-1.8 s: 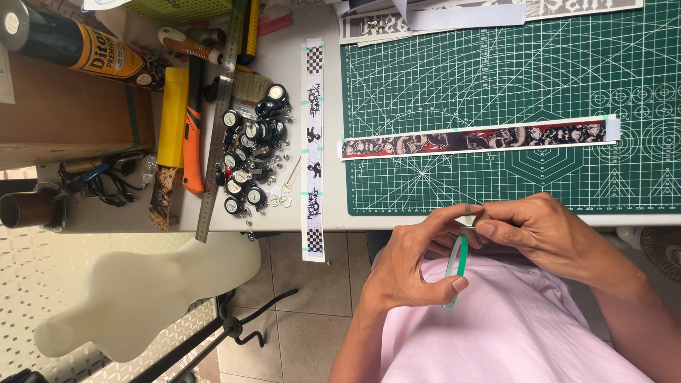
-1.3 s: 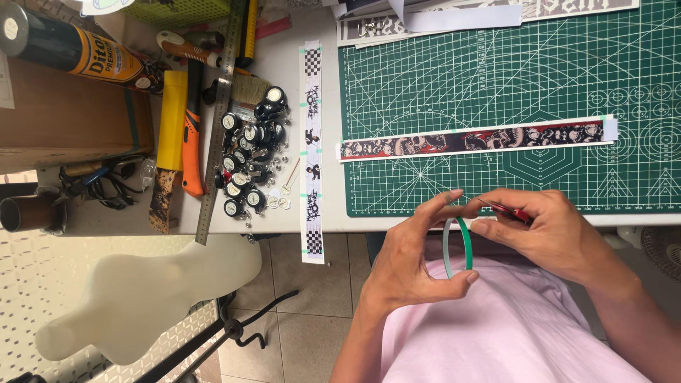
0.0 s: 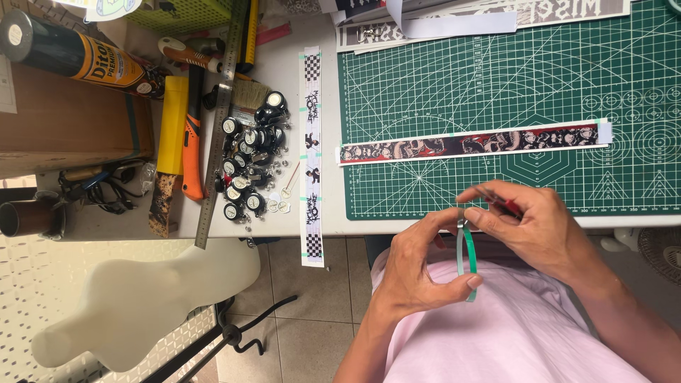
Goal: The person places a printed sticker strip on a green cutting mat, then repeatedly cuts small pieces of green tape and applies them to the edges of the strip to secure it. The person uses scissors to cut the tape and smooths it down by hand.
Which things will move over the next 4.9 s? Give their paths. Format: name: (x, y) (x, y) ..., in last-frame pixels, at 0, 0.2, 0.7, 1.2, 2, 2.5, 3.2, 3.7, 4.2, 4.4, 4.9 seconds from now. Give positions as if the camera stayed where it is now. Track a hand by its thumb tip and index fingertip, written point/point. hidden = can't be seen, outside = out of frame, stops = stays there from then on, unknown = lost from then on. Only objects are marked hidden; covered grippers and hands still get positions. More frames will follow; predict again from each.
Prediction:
green tape roll: (466, 262) (465, 265) (452, 262) (455, 263) (457, 265) (438, 224) (627, 77) stops
red-handled thread snips: (504, 204) (503, 206) (469, 225) (468, 223) (467, 223) (481, 250) (660, 48) (666, 47) stops
left hand: (477, 280)/(463, 213) (475, 283)/(464, 216) (457, 273)/(452, 210) (463, 274)/(455, 215) (465, 276)/(456, 215) (446, 231)/(416, 180) (458, 235)/(446, 196) (477, 230)/(466, 174) (483, 226)/(481, 185) (479, 224)/(487, 188) (482, 210)/(474, 172)
right hand: (469, 214)/(469, 207) (472, 215)/(468, 218) (486, 216)/(482, 234) (474, 223)/(481, 238) (471, 224)/(480, 238) (467, 265)/(460, 243) (638, 72)/(672, 35) (517, 190)/(512, 164) (500, 198)/(503, 174) (509, 200)/(518, 178) (591, 197)/(610, 182)

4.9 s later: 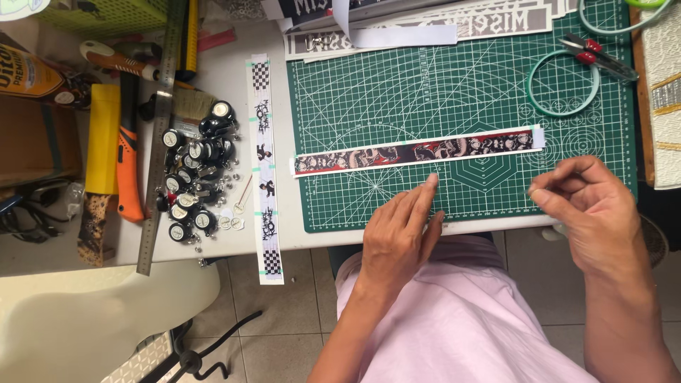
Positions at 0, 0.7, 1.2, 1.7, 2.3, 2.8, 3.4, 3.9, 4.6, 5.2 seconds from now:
left hand: (442, 215)/(431, 178) (403, 197)/(390, 174) (384, 146)/(382, 121) (388, 145)/(387, 117) (391, 144)/(388, 117) (394, 144)/(390, 117) (401, 146)/(390, 114) (400, 150)/(390, 116) (406, 148)/(396, 112) (415, 142)/(406, 111)
right hand: (540, 195)/(555, 179) (468, 201)/(465, 182) (434, 207)/(434, 188) (425, 206)/(428, 189) (428, 207)/(430, 189) unknown

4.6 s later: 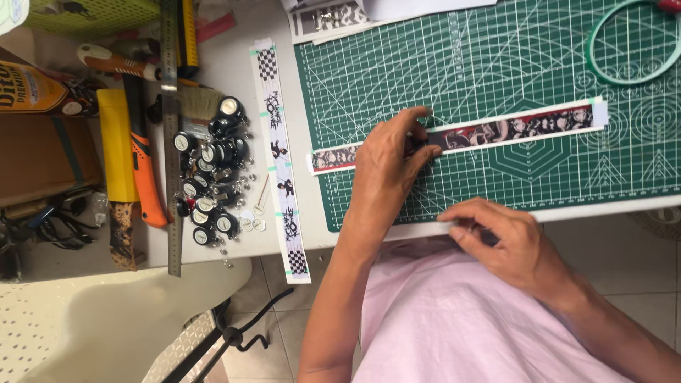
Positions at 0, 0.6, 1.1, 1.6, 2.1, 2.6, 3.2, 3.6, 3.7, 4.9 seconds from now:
left hand: (438, 150)/(426, 108) (450, 144)/(438, 107) (473, 190)/(460, 145) (492, 209)/(490, 167) (543, 197)/(518, 152) (557, 204)/(515, 147) (558, 201)/(522, 148) (562, 204)/(526, 143) (562, 204)/(524, 143) (560, 194)/(516, 136)
right hand: (453, 230)/(447, 211) (511, 167)/(517, 137) (528, 173)/(528, 147) (514, 181)/(525, 151) (551, 104)/(550, 62) (495, 102)/(501, 79) (490, 99)/(500, 85) (490, 97)/(500, 86) (487, 99)/(501, 85) (508, 111)/(517, 70)

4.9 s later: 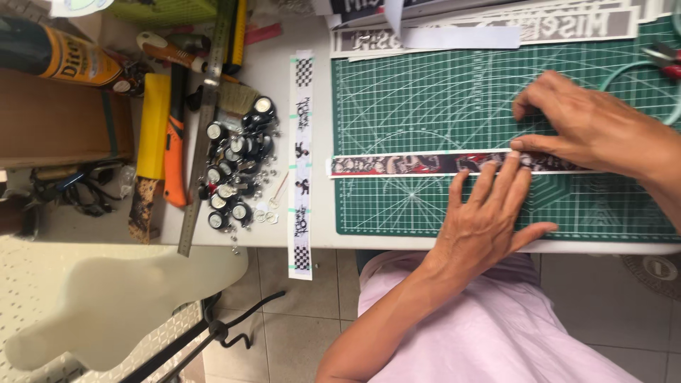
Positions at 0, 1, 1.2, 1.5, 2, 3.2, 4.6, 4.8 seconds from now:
green tape roll: (644, 94) (644, 94) (644, 94) (644, 94) (675, 101) (484, 223) (477, 261) (489, 276)
left hand: (552, 225)/(519, 168) (559, 237)/(521, 171) (558, 237)/(519, 172) (560, 238)/(525, 170) (554, 239)/(536, 181) (520, 238)/(456, 174) (512, 300)/(491, 234) (514, 314)/(494, 235)
right hand: (513, 147)/(525, 113) (519, 149)/(526, 119) (523, 142)/(521, 111) outside (649, 138)/(663, 125) (490, 257)/(501, 214) (505, 258)/(513, 245) (520, 248)/(528, 234)

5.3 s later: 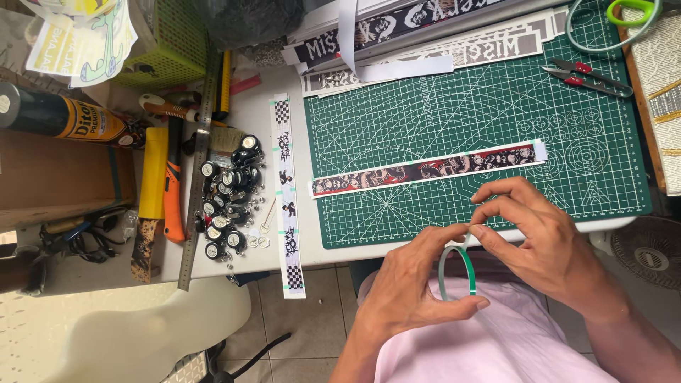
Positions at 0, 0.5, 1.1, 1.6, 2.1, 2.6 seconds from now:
green tape roll: (458, 276) (457, 305) (441, 295) (431, 283) (441, 287) (444, 288)
red-handled thread snips: (587, 79) (587, 79) (575, 79) (510, 196) (457, 237) (455, 242)
left hand: (482, 307)/(466, 229) (476, 324)/(476, 237) (454, 309)/(442, 224) (444, 296)/(429, 215) (455, 300)/(440, 219) (460, 304)/(446, 222)
right hand: (477, 236)/(480, 222) (475, 243)/(470, 235) (575, 98)/(593, 74) (518, 190)/(499, 194) (469, 234)/(465, 240) (469, 238)/(465, 244)

